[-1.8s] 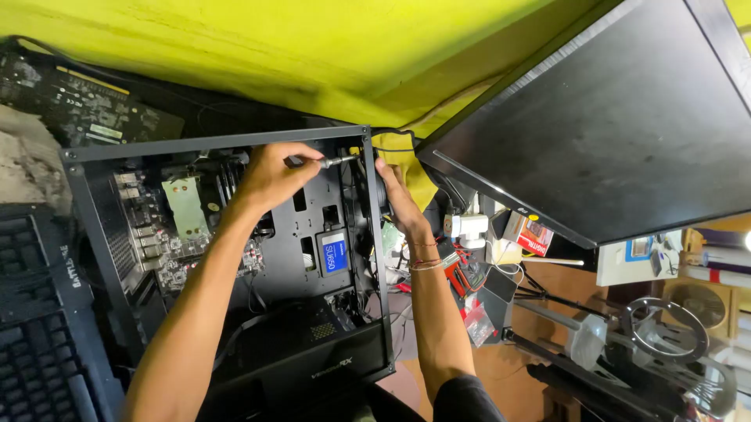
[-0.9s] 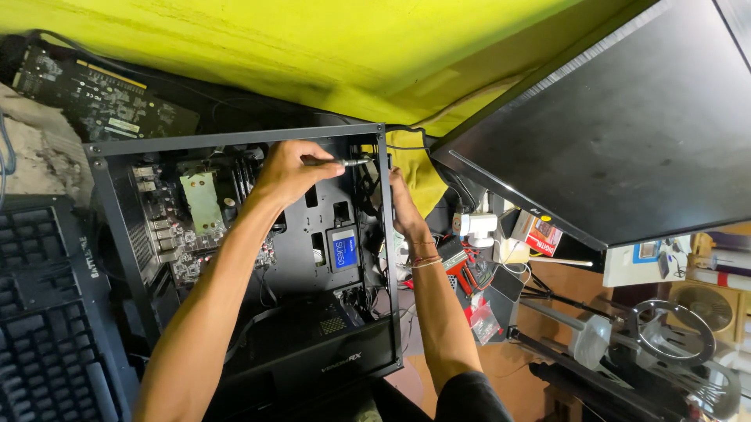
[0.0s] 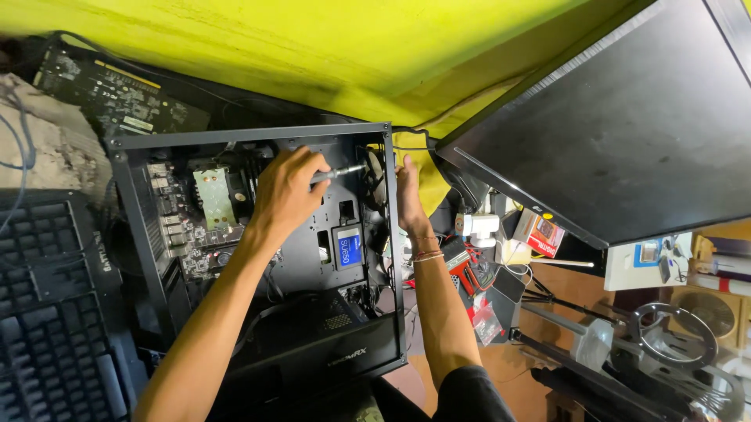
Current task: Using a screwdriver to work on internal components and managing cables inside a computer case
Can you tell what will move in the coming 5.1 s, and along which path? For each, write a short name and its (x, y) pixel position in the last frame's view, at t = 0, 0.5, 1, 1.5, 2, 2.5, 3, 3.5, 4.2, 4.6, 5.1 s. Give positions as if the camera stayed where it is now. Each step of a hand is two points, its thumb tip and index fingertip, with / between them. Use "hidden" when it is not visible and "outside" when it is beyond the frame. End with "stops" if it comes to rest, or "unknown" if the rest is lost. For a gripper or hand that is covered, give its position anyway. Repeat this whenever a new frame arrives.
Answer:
screwdriver with dark handle: (332, 173) (333, 211) (346, 283) (350, 313) (349, 315) (328, 286) (327, 269) (327, 270) (316, 218) (316, 206) (317, 196)
left hand: (323, 181)/(321, 173) (329, 220)/(324, 212) (345, 288)/(342, 279) (350, 318)/(345, 311) (348, 323)/(342, 314) (331, 296)/(324, 286) (330, 280)/(321, 270) (328, 282)/(318, 272) (312, 233)/(309, 228) (315, 218)/(309, 216) (316, 206)/(311, 203)
right hand: (410, 154)/(392, 167) (434, 187)/(423, 188) (407, 251)/(386, 237) (409, 281)/(388, 265) (400, 281)/(386, 265) (373, 256)/(357, 242) (368, 246)/(350, 233) (367, 249)/(352, 235) (418, 180)/(407, 172) (393, 172)/(380, 175) (384, 205)/(384, 180)

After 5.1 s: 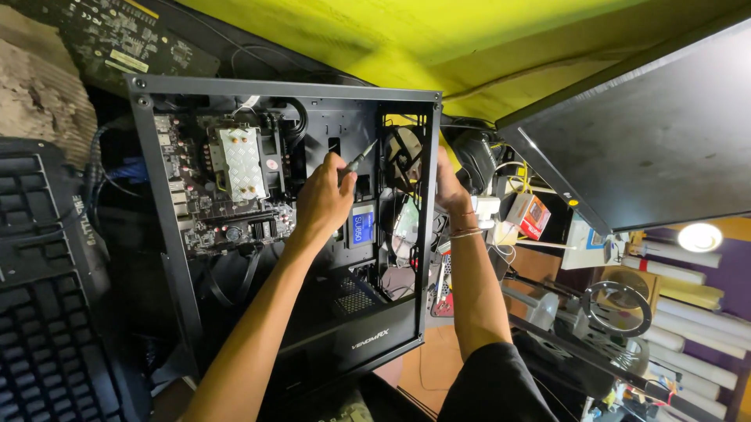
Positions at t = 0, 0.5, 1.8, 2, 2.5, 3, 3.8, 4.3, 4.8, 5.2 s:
screwdriver with dark handle: (353, 164) (352, 143) (361, 128) (362, 128) (363, 129) (366, 125) (364, 123) (368, 126) (367, 122) (371, 121)
left hand: (353, 175)/(344, 171) (348, 155)/(341, 149) (357, 138)/(347, 132) (346, 149)/(348, 128) (347, 150)/(347, 141) (346, 139)/(349, 122) (346, 137)/(347, 130) (361, 141)/(347, 148) (349, 142)/(347, 140) (349, 130)/(350, 135)
right hand: (404, 179)/(408, 151) (421, 133)/(407, 159) (428, 142)/(405, 156) (424, 145)/(406, 157) stops

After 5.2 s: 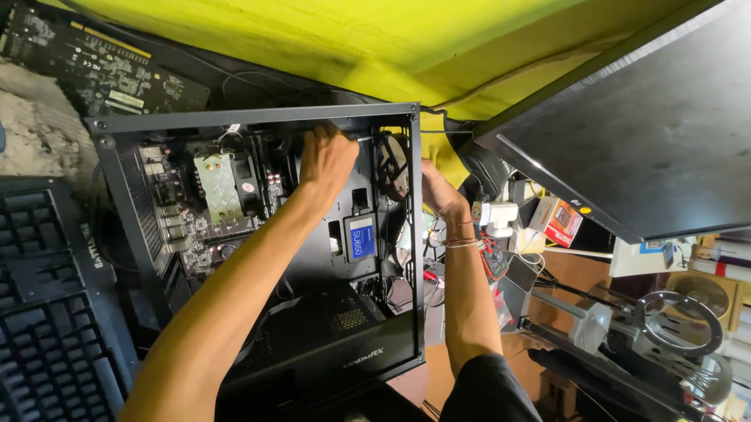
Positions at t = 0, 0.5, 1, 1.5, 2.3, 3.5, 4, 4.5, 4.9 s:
left hand: (333, 151)/(335, 155) (350, 157)/(339, 155) (332, 163)/(333, 154) (342, 159)/(339, 139) (352, 159)/(336, 171) (338, 159)/(333, 145) (338, 164)/(333, 162) (340, 159)/(335, 152) (335, 158)/(331, 156)
right hand: (408, 162)/(393, 162) (411, 157)/(397, 157) (413, 153)/(399, 152) (407, 149)/(399, 145) (410, 153)/(402, 152) (409, 154)/(399, 149) (405, 168)/(391, 169) (401, 186)/(393, 174) (405, 168)/(392, 179)

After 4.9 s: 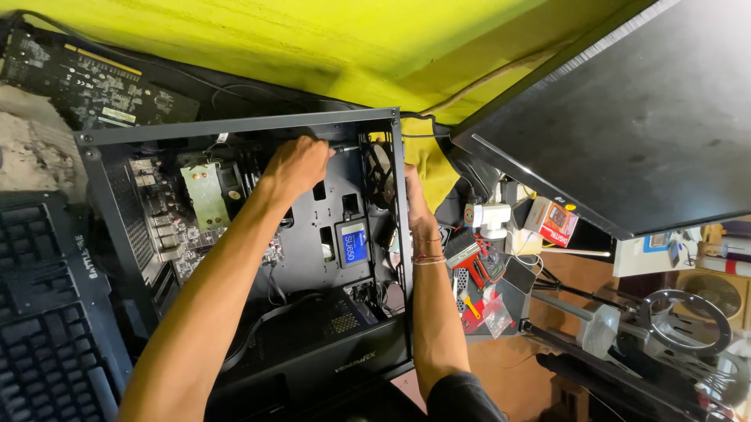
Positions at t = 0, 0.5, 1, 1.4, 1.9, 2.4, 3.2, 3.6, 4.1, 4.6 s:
screwdriver with dark handle: (337, 149) (336, 148) (339, 147) (337, 151) (337, 147) (337, 147) (336, 147) (329, 185) (322, 233) (303, 266)
left hand: (323, 163)/(320, 161) (325, 162)/(321, 160) (323, 167)/(331, 133) (316, 165)/(320, 159) (331, 161)/(317, 157) (318, 167)/(315, 163) (308, 170)/(316, 169) (311, 209)/(309, 208) (322, 253)/(313, 253) (302, 280)/(299, 276)
right hand: (393, 170)/(382, 182) (388, 180)/(381, 173) (396, 153)/(382, 177) (395, 147)/(375, 169) (397, 135)/(381, 163) (394, 152)/(375, 171) (395, 152)/(385, 176) (394, 166)/(385, 136) (401, 127)/(381, 151) (416, 164)/(399, 166)

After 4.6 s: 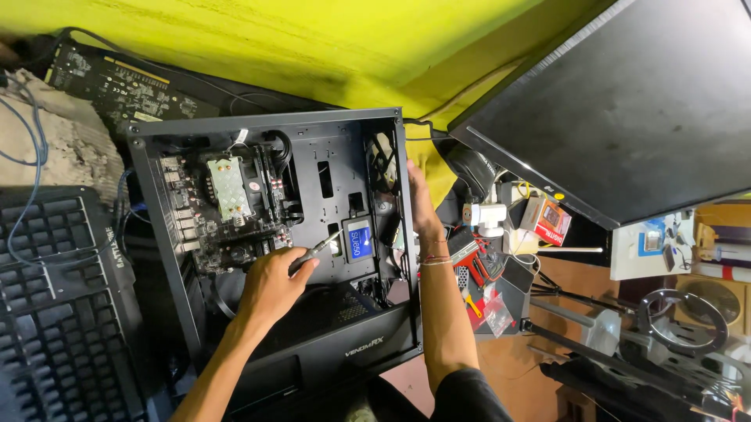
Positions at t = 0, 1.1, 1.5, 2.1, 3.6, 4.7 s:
screwdriver with dark handle: (313, 251) (310, 252) (311, 252) (335, 174) (339, 146) (341, 144)
left hand: (313, 263)/(309, 261) (314, 263)/(311, 263) (314, 261)/(313, 259) (332, 193)/(331, 192) (324, 164)/(325, 145) (328, 171)/(326, 145)
right hand: (415, 159)/(399, 163) (417, 166)/(394, 164) (415, 171)/(390, 171) (416, 167)/(382, 165) (414, 181)/(388, 175) (409, 175)/(385, 163)

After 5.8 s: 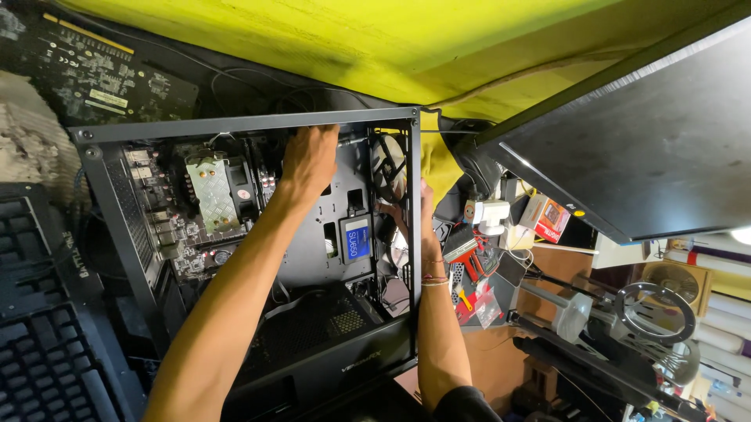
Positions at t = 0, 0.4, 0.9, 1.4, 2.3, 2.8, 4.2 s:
screwdriver with dark handle: (344, 141) (345, 142) (345, 141) (344, 140) (343, 139) (342, 139) (319, 212)
left hand: (325, 164)/(332, 138) (327, 167)/(331, 140) (330, 166)/(331, 135) (328, 165)/(332, 135) (327, 165)/(332, 133) (326, 164)/(332, 134) (321, 233)/(305, 239)

